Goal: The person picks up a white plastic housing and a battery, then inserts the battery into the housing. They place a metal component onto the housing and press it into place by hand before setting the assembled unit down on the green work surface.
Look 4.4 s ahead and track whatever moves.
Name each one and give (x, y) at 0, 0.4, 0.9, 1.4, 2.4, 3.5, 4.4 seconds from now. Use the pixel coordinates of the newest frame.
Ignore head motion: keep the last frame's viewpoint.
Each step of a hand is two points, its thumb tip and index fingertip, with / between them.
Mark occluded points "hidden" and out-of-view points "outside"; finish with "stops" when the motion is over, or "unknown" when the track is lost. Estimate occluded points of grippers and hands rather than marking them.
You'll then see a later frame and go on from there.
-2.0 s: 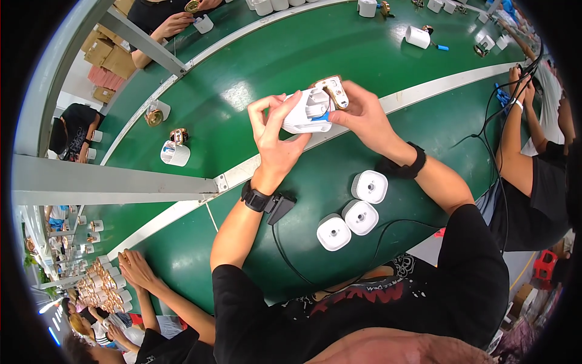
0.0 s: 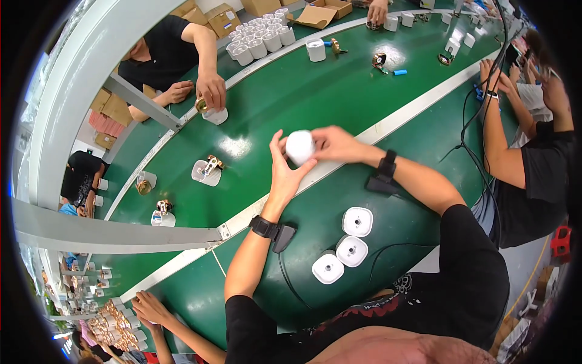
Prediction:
white plastic housing: (299, 147) (296, 155) (295, 155) (299, 157) (301, 155) (307, 166) (305, 164)
gold metal component with blue battery: (380, 62) (380, 62) (365, 89) (287, 142) (280, 142) (282, 141) (310, 141)
left hand: (309, 159)/(284, 137) (313, 160)/(289, 143) (315, 160)/(290, 144) (319, 166)/(294, 145) (313, 171)/(297, 140) (320, 180)/(314, 145) (312, 179)/(309, 150)
right hand: (316, 152)/(311, 144) (384, 78)/(385, 68) (368, 90)/(365, 90) (313, 136)/(308, 129) (315, 141)/(315, 133) (314, 167)/(304, 149) (318, 182)/(303, 153)

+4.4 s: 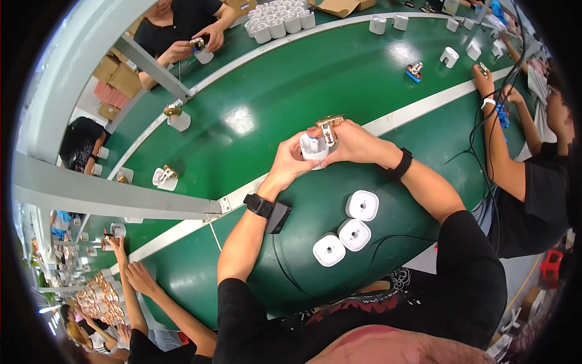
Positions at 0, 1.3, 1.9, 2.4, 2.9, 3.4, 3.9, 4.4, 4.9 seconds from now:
white plastic housing: (314, 147) (317, 150) (315, 150) (318, 152) (319, 153) (315, 151) (315, 151) (252, 126) (215, 149)
gold metal component with blue battery: (328, 128) (332, 123) (323, 118) (324, 115) (322, 123) (317, 121) (324, 128) (259, 112) (221, 134)
gold metal component with blue battery: (415, 71) (415, 71) (415, 71) (415, 71) (415, 71) (415, 71) (415, 71) (365, 85) (332, 101)
left hand: (319, 163)/(319, 133) (318, 168)/(321, 131) (315, 166)/(321, 132) (320, 169)/(327, 135) (319, 170)/(326, 136) (316, 169)/(320, 136) (318, 167)/(321, 136) (266, 134)/(245, 116) (311, 136)/(290, 108)
right hand: (325, 166)/(313, 134) (329, 163)/(312, 137) (328, 151)/(317, 131) (324, 137)/(323, 127) (324, 147)/(320, 136) (330, 168)/(312, 136) (331, 166)/(316, 141) (365, 91)/(372, 81) (336, 110)/(326, 109)

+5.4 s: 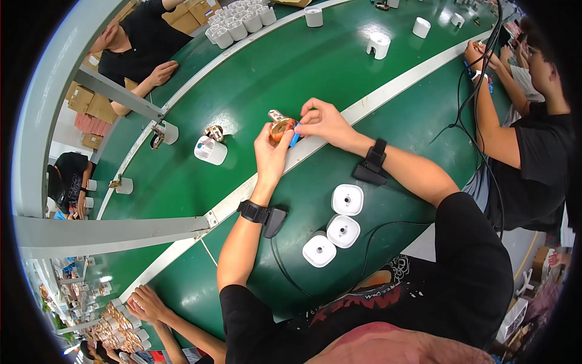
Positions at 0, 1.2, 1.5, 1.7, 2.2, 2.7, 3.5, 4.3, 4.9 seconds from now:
gold metal component with blue battery: (283, 128) (401, 56) (381, 49) (324, 77) (314, 93) (313, 82) (292, 146) (289, 128) (287, 149)
white plastic housing: (378, 45) (378, 45) (344, 54) (284, 107) (269, 142) (268, 138) (267, 142) (265, 145) (258, 147)
left hand: (292, 132)/(286, 122) (284, 136)/(280, 127) (286, 136)/(279, 127) (291, 135)/(272, 114) (303, 146)/(271, 127) (296, 144)/(265, 125) (295, 142)/(267, 126) stops
right hand: (298, 126)/(297, 121) (374, 47)/(388, 50) (357, 55)/(373, 54) (319, 90)/(329, 91) (316, 94)/(305, 97) (307, 103)/(304, 93) (301, 123)/(293, 113) (307, 125)/(301, 130) (303, 137)/(283, 129)

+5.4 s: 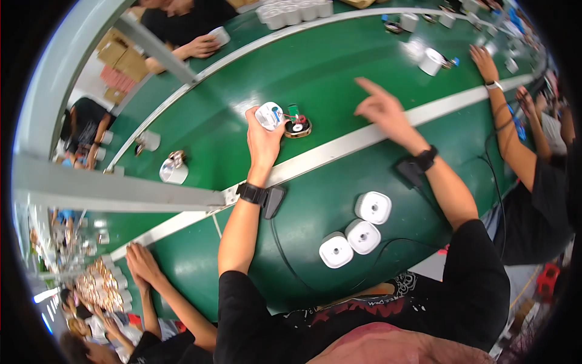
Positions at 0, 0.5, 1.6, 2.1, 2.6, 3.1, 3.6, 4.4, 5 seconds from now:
gold metal component with blue battery: (296, 125) (277, 112) (273, 107) (271, 110) (266, 111) (268, 109) (269, 109) (267, 111) (261, 110)
white plastic housing: (269, 116) (250, 120) (246, 113) (244, 112) (240, 113) (242, 112) (243, 111) (241, 111) (235, 112)
white plastic housing: (431, 61) (429, 64) (392, 64) (401, 69) (399, 73) (394, 74) stops
gold metal component with blue battery: (448, 63) (445, 71) hidden hidden hidden hidden hidden (398, 60) (392, 62)
left hand: (291, 122)/(268, 110) (269, 122)/(240, 112) (271, 117)/(243, 103) (266, 115)/(238, 101) (266, 112)/(233, 102) (265, 117)/(235, 101) (266, 114)/(236, 100) (266, 113)/(234, 100) (260, 113)/(228, 101)
right hand: (364, 107)/(357, 82) (437, 69)/(446, 58) (414, 71)/(416, 68) (416, 67)/(418, 60) (414, 69)/(414, 61) stops

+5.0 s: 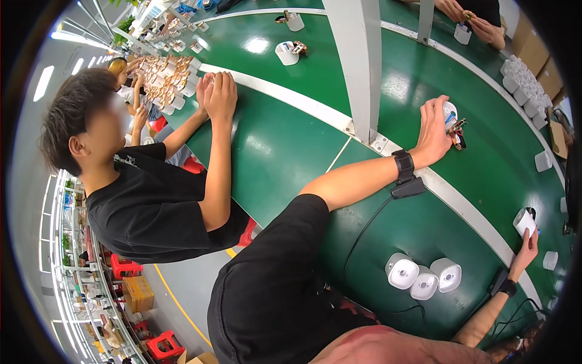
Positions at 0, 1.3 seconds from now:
gold metal component with blue battery: (457, 135) (441, 126)
white plastic housing: (448, 115) (430, 107)
white plastic housing: (525, 223) (474, 185)
left hand: (449, 132)/(445, 99) (472, 198)/(483, 169)

